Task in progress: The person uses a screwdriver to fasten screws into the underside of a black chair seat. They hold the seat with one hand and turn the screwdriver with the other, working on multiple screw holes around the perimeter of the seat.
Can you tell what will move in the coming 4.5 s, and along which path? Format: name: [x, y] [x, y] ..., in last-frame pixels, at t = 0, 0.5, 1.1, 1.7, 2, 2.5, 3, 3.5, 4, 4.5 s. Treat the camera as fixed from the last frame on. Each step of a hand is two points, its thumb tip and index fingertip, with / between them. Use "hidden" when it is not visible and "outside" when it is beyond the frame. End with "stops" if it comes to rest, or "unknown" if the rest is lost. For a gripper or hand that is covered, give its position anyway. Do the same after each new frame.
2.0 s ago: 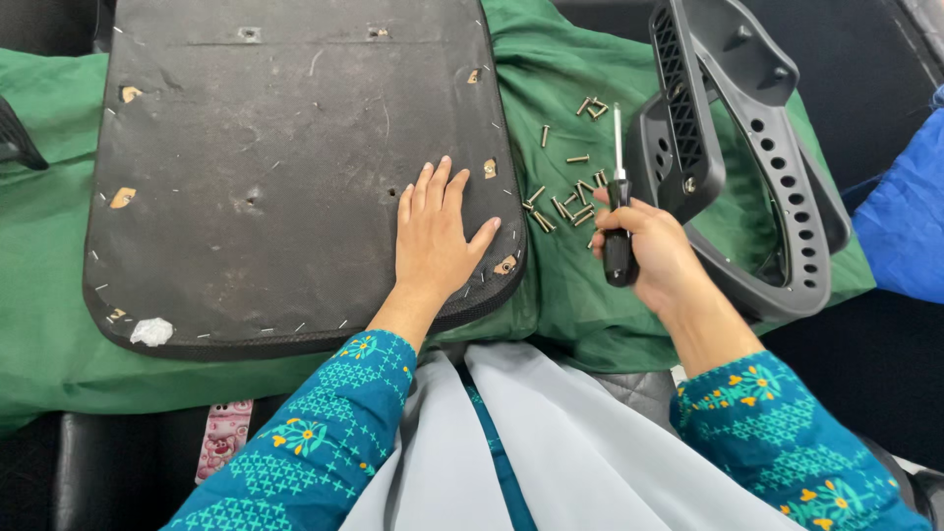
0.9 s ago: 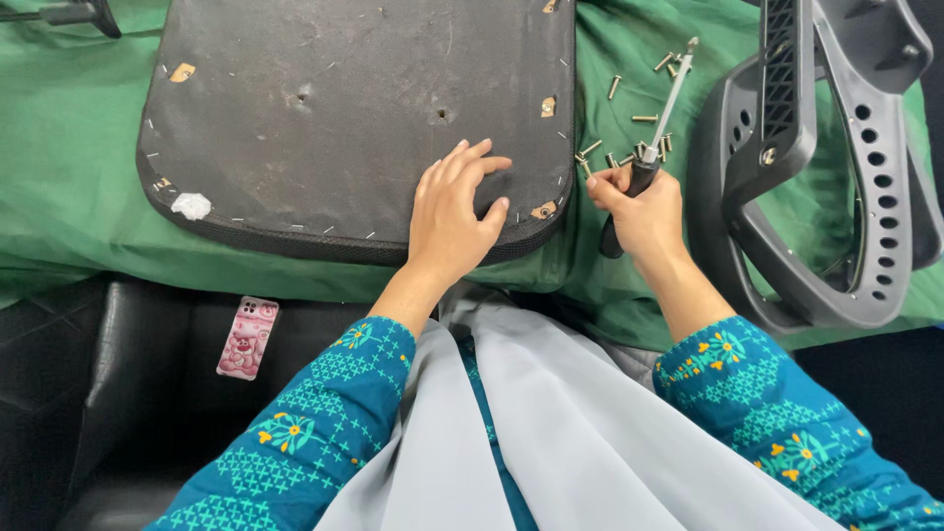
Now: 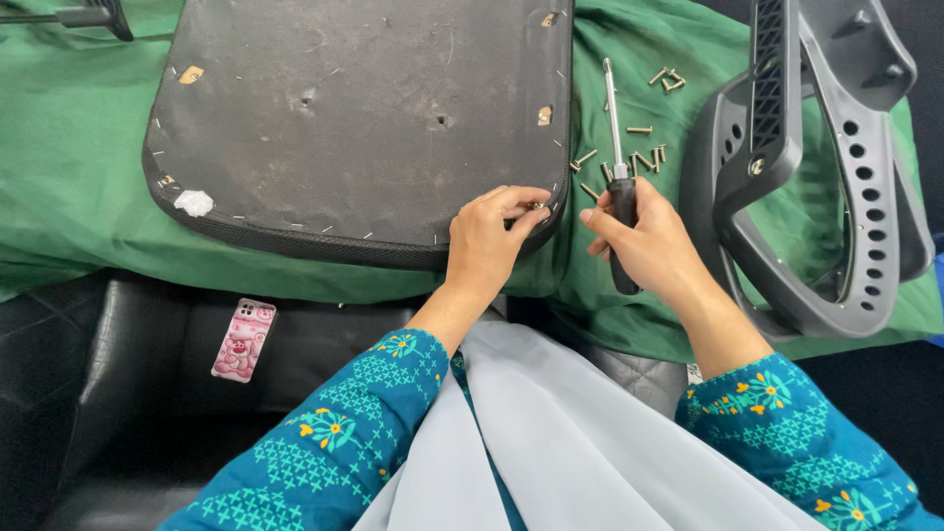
black-handled screwdriver: [622, 189] [590, 185] [648, 172] [641, 182] [632, 179] [614, 180] [616, 181] [610, 177] [615, 177] [615, 193]
metal screw: [538, 208] [542, 210] [550, 213] [551, 213] [553, 214] [545, 218] [551, 219] stops
left hand: [546, 211]/[543, 198] [546, 214]/[537, 207] [549, 222]/[541, 215] [552, 217]/[543, 210] [554, 219]/[547, 210] [561, 222]/[543, 214] [550, 223]/[550, 200] [558, 225]/[545, 201] [555, 220]/[552, 206] [559, 228]/[547, 219]
right hand: [586, 212]/[602, 209] [609, 238]/[607, 171] [673, 141]/[739, 100] [662, 133]/[719, 90] [702, 117]/[695, 50] [679, 101]/[653, 41] [642, 111]/[641, 58] [669, 98]/[651, 55] [653, 97]/[639, 59] [652, 125]/[653, 82]

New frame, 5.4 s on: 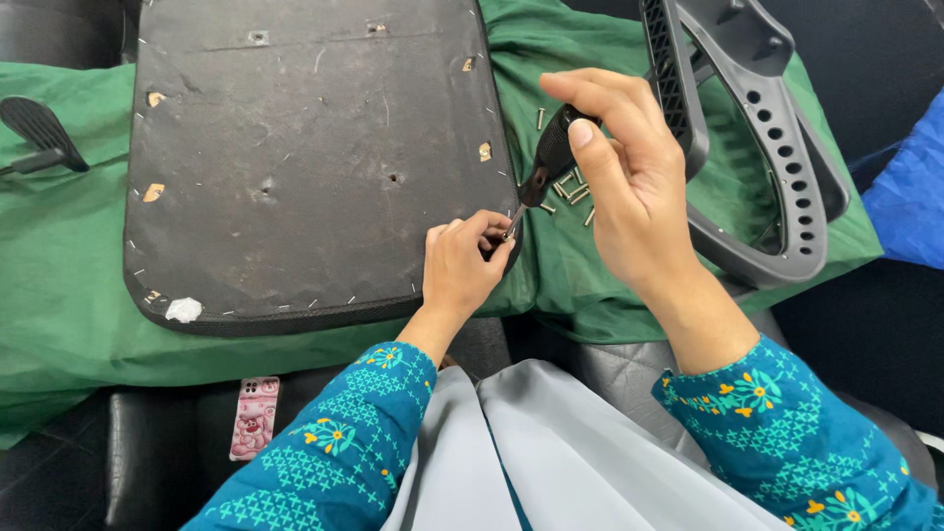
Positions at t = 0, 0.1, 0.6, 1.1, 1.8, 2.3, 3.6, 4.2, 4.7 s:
black-handled screwdriver: [540, 177] [541, 183] [539, 170] [537, 167] [553, 171] [567, 177] [575, 194] stops
left hand: [514, 242]/[506, 232] [518, 249]/[503, 236] [525, 255]/[511, 253] [523, 252]/[516, 245] [519, 252]/[501, 253] [513, 255]/[505, 253] [525, 254]/[508, 252] [526, 252]/[515, 246] [527, 254]/[514, 255]
right hand: [580, 131]/[556, 93] [567, 136]/[551, 86] [548, 141]/[527, 99] [547, 131]/[530, 91] [558, 138]/[559, 102] [590, 142]/[568, 123] [599, 143]/[581, 116] [619, 158]/[586, 113] [611, 167]/[589, 116]

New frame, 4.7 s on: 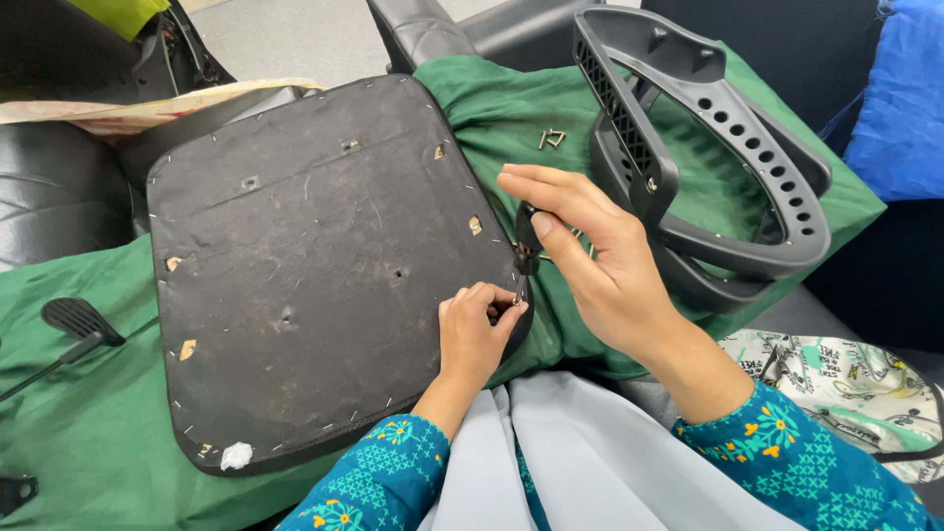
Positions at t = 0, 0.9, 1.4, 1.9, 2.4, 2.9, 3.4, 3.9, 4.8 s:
left hand: [525, 307]/[513, 310] [534, 302]/[528, 297] [534, 300]/[517, 302] [533, 304]/[521, 295] [528, 306]/[524, 299] [528, 303]/[517, 298] [524, 301]/[520, 292] [517, 304]/[511, 293] [515, 306]/[508, 298]
right hand: [543, 224]/[511, 189] [534, 216]/[513, 187] [542, 204]/[519, 177] [535, 213]/[519, 183] [538, 211]/[532, 181] [532, 219]/[524, 192] [528, 221]/[510, 186] [530, 219]/[524, 180] [527, 222]/[515, 187]

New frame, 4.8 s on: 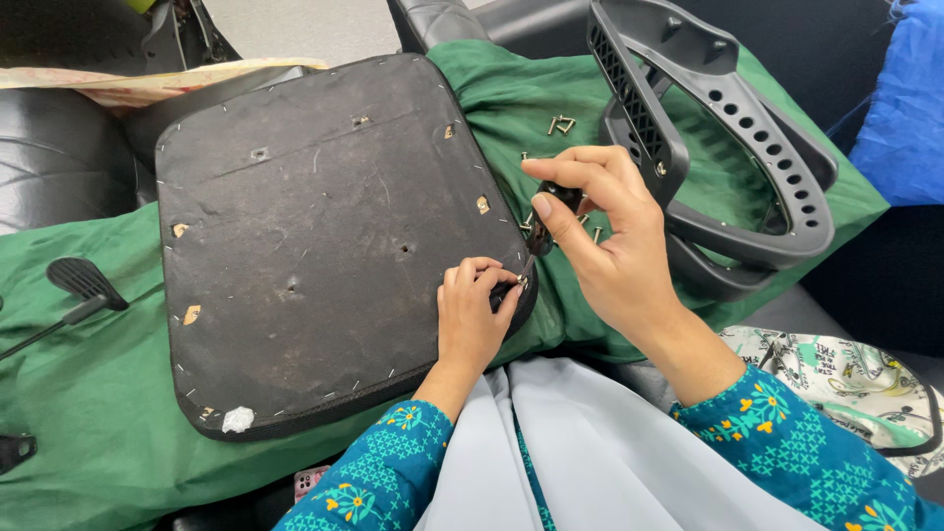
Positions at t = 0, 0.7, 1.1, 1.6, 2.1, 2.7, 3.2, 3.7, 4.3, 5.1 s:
left hand: [518, 290]/[512, 281] [518, 292]/[515, 284] [517, 293]/[513, 283] [517, 293]/[514, 285] [518, 295]/[521, 272] [521, 297]/[520, 283] [522, 298]/[525, 277] [523, 299]/[525, 280] [525, 301]/[528, 279] [531, 299]/[532, 283]
right hand: [539, 197]/[529, 163] [571, 195]/[541, 163] [564, 188]/[537, 153] [565, 194]/[537, 161] [569, 190]/[537, 156] [593, 167]/[562, 144] [555, 165]/[562, 159] [571, 167]/[543, 133] [560, 166]/[547, 147] [557, 160]/[537, 148]

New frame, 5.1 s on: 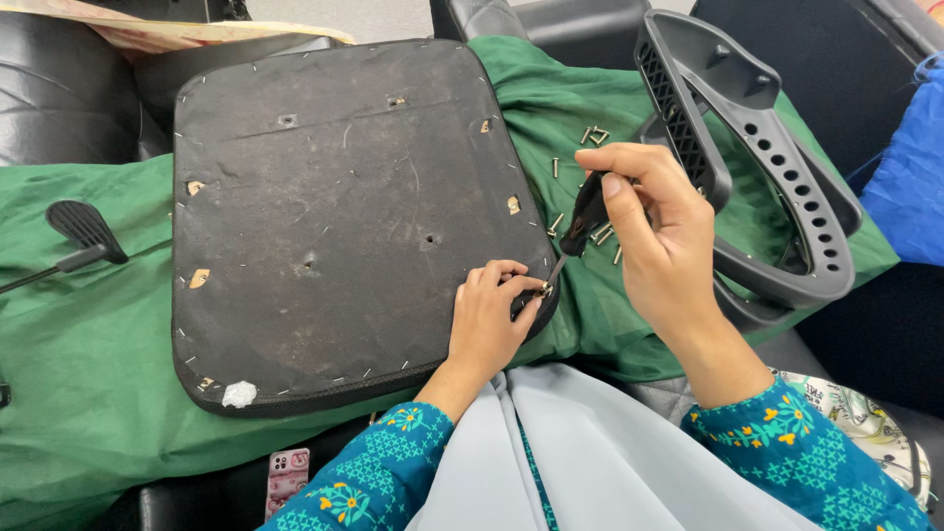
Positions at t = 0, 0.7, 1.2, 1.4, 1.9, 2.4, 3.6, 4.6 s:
black-handled screwdriver: [578, 233] [599, 229] stops
left hand: [537, 304]/[539, 288] [410, 233]/[367, 202] stops
right hand: [605, 173]/[584, 157] [617, 173]/[608, 147] [623, 174]/[616, 147] [649, 178]/[628, 143] [651, 185]/[627, 146] stops

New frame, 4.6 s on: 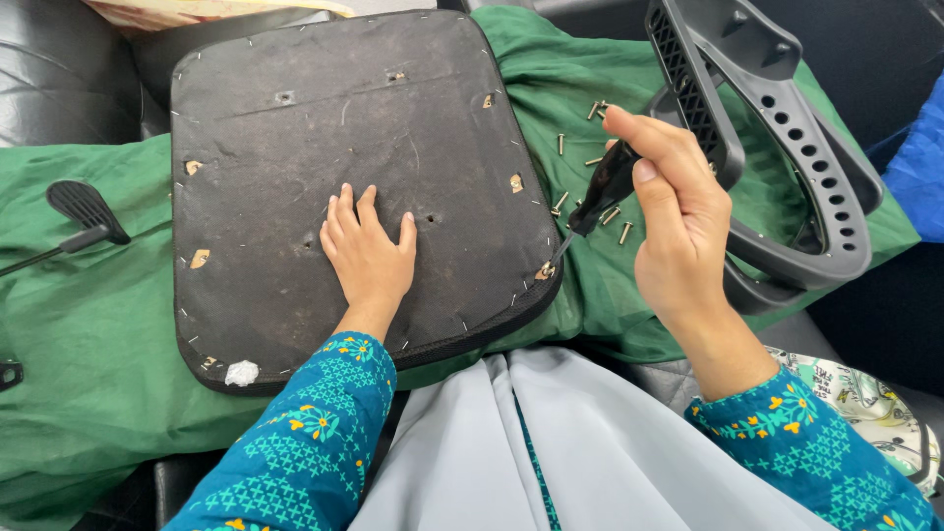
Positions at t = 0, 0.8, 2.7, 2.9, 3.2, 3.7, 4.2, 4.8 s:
right hand: [641, 169]/[617, 124] [673, 171]/[635, 141] [654, 169]/[636, 143] [638, 161]/[631, 137] [655, 170]/[636, 142] [656, 174]/[634, 144] [659, 175]/[636, 144] [644, 167]/[627, 138]

